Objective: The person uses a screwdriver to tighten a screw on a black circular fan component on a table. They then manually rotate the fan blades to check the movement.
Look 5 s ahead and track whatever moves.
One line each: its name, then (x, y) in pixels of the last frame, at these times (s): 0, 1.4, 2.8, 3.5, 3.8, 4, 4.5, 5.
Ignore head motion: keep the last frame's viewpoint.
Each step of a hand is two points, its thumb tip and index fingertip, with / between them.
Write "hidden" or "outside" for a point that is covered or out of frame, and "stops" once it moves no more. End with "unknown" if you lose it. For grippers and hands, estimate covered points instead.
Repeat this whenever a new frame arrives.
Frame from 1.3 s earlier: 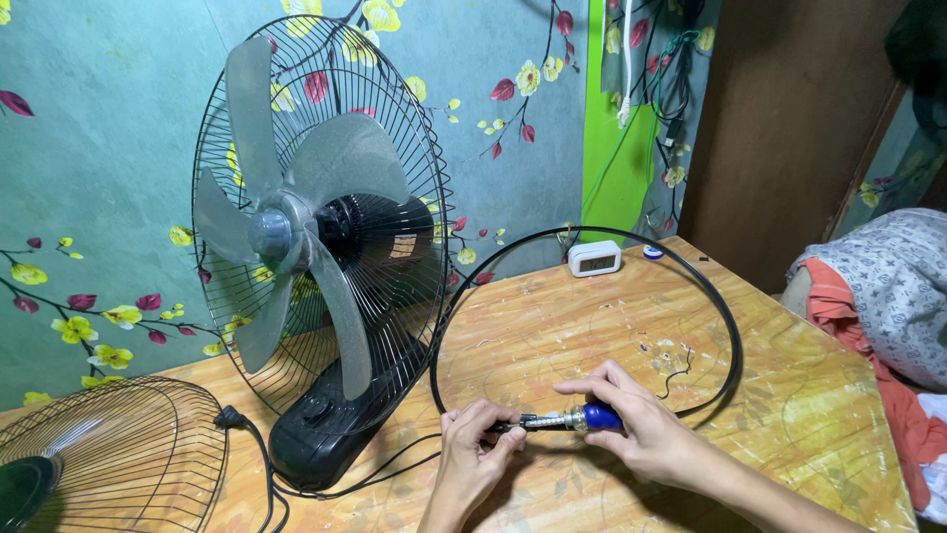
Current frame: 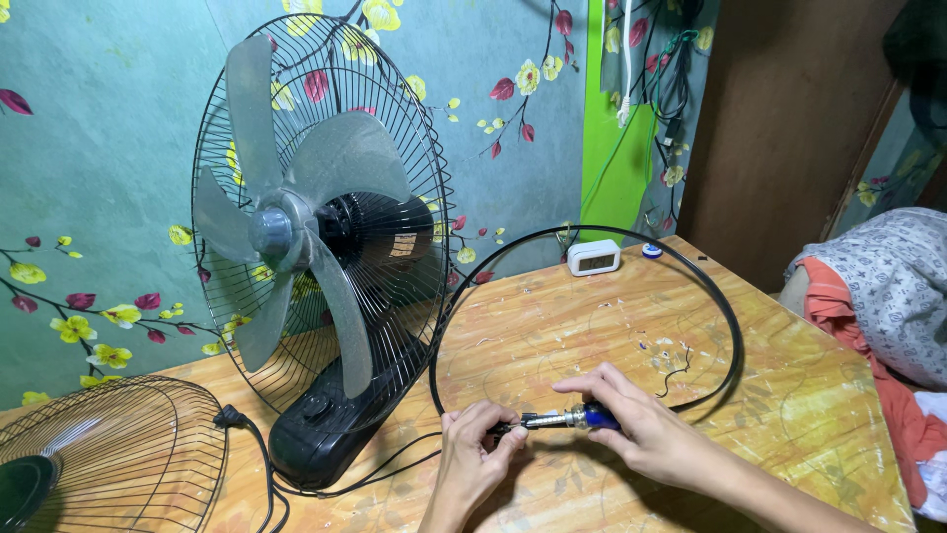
blue-handled stubby screwdriver: (579, 417) (595, 435) (593, 424) (592, 430) (589, 428) (588, 424) (590, 422) (588, 430)
left hand: (525, 433)/(514, 429) (542, 456)/(524, 439) (537, 449)/(523, 441) stops
right hand: (587, 437)/(556, 388) (603, 457)/(600, 416) (618, 424)/(618, 398) (613, 438)/(601, 401) (606, 426)/(606, 412) (611, 442)/(598, 392) (603, 443)/(606, 407) (617, 421)/(605, 383)

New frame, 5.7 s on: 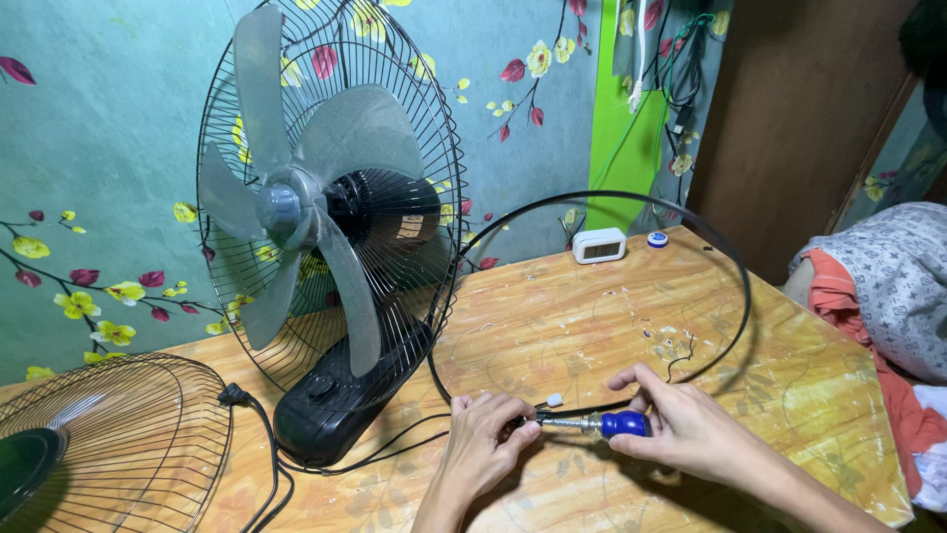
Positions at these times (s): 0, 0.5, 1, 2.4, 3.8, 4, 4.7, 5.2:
right hand: (611, 446)/(609, 382) (617, 460)/(613, 407) (608, 412)/(593, 402) (616, 405)/(609, 409) (617, 424)/(605, 401) (615, 412)/(609, 397) (612, 435)/(596, 389) (605, 438)/(599, 388)

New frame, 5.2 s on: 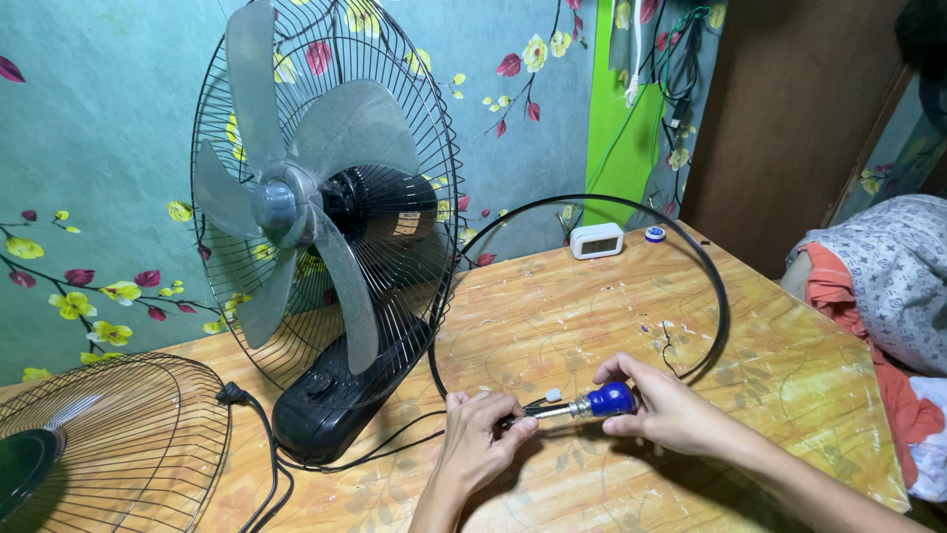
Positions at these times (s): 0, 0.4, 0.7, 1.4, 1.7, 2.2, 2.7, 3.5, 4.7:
black plastic fan guard ring: (579, 306) (582, 302) (582, 306) (579, 309) (579, 308) (593, 294) (597, 294) (595, 300) (604, 305)
blue-handled stubby screwdriver: (582, 406) (584, 407) (582, 402) (584, 403) (582, 403) (584, 408) (581, 403) (571, 420) (569, 423)
left hand: (535, 425)/(516, 429) (539, 431)/(517, 426) (540, 428)/(519, 426) (539, 426)/(520, 424) (539, 428)/(519, 424) (542, 433)/(516, 427) (538, 422)/(518, 417) (543, 428)/(533, 421) (537, 445)/(517, 409)
right hand: (602, 432)/(596, 383) (604, 422)/(586, 354) (595, 415)/(584, 374) (591, 420)/(597, 384) (602, 383)/(590, 379) (614, 432)/(583, 381) (606, 421)/(595, 342) (593, 443)/(572, 359) (608, 442)/(616, 409)

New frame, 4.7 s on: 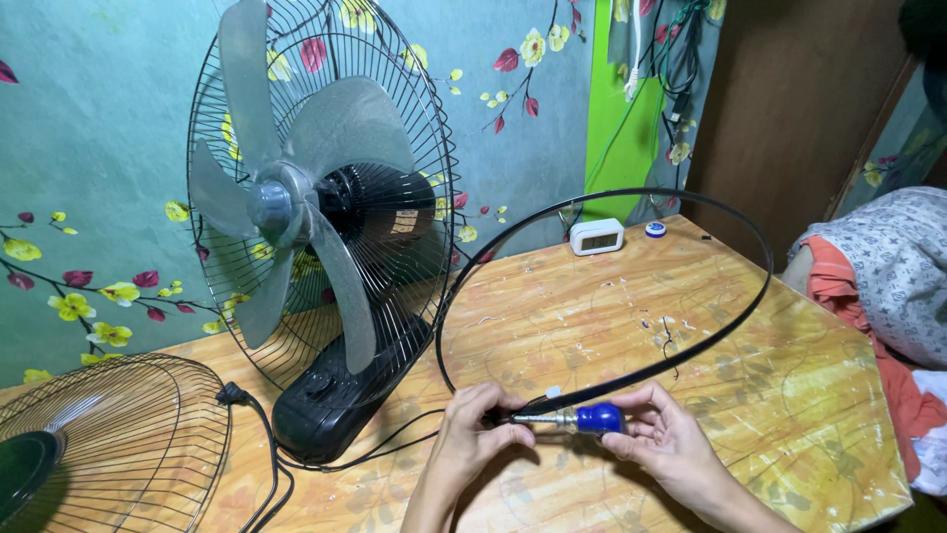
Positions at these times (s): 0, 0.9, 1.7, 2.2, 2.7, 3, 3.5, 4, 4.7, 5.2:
black plastic fan guard ring: (604, 302) (595, 313) (596, 314) (595, 315) (594, 316) (593, 311) (577, 316) stops
blue-handled stubby screwdriver: (570, 420) (604, 395) (580, 411) (580, 414) (576, 414) (577, 411) (587, 402) (593, 415) (595, 408) (594, 401)
left hand: (537, 443)/(516, 407) (504, 432)/(501, 398) (526, 418)/(521, 399) (523, 419)/(521, 401) (525, 418)/(521, 401) (526, 423)/(524, 404) (539, 430)/(526, 416) (548, 433)/(526, 414) stops
right hand: (609, 440)/(616, 406) (640, 391)/(630, 385) (617, 413)/(603, 387) (616, 423)/(605, 391) (615, 422)/(602, 391) (611, 433)/(598, 388) (614, 419)/(608, 377) (625, 407)/(611, 391) (633, 389)/(617, 369) (618, 398)/(605, 379)

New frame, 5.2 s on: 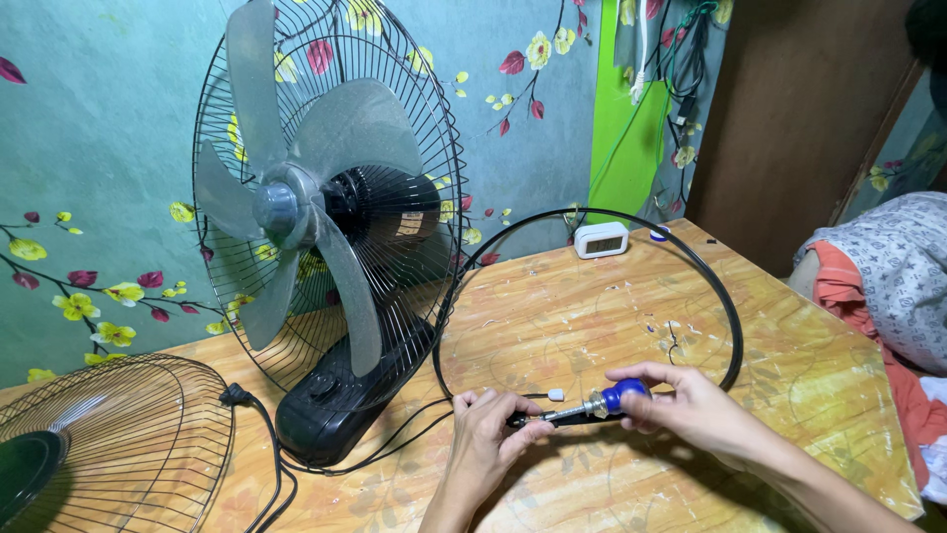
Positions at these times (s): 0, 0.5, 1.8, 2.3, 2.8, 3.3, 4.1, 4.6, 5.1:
blue-handled stubby screwdriver: (598, 404) (595, 410) (594, 409) (592, 414) (591, 406) (595, 413) (590, 423) (592, 417) (595, 412)
right hand: (622, 401)/(609, 382) (625, 419)/(608, 386) (636, 405)/(620, 388) (632, 417)/(624, 402) (630, 412)/(624, 391) (625, 417)/(626, 397) (617, 447)/(615, 403) (616, 425)/(602, 413) (600, 427)/(596, 402)

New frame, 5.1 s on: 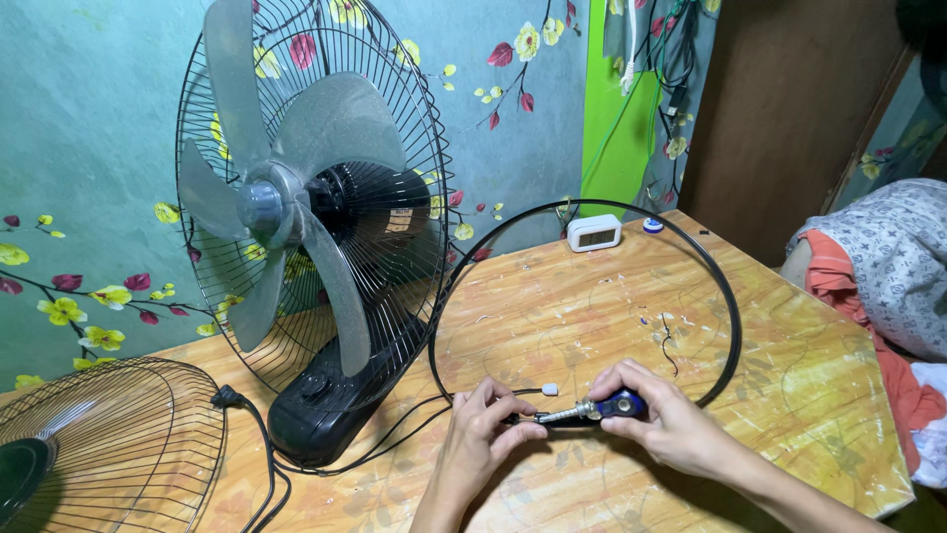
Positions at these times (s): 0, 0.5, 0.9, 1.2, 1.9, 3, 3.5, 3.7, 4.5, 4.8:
black plastic fan guard ring: (584, 312) (585, 308) (584, 310) (587, 310) (584, 308) (585, 304) (584, 311) (587, 317) (661, 313) (650, 309)
blue-handled stubby screwdriver: (590, 409) (586, 416) (590, 409) (587, 411) (583, 409) (578, 405) (591, 404) (603, 411) (630, 345) (622, 357)
left hand: (544, 437)/(528, 415) (538, 424)/(524, 404) (541, 429)/(526, 406) (540, 426)/(525, 405) (536, 418)/(522, 403) (533, 412)/(516, 400) (540, 428)/(519, 412) (545, 436)/(522, 408) (515, 349)/(527, 338) (519, 359)/(527, 355)
right hand: (596, 424)/(592, 399) (600, 420)/(590, 399) (600, 429)/(575, 389) (597, 416)/(597, 404) (595, 432)/(580, 391) (588, 430)/(575, 391) (600, 418)/(589, 389) (598, 436)/(600, 397) (620, 382)/(614, 355) (615, 392)/(615, 369)

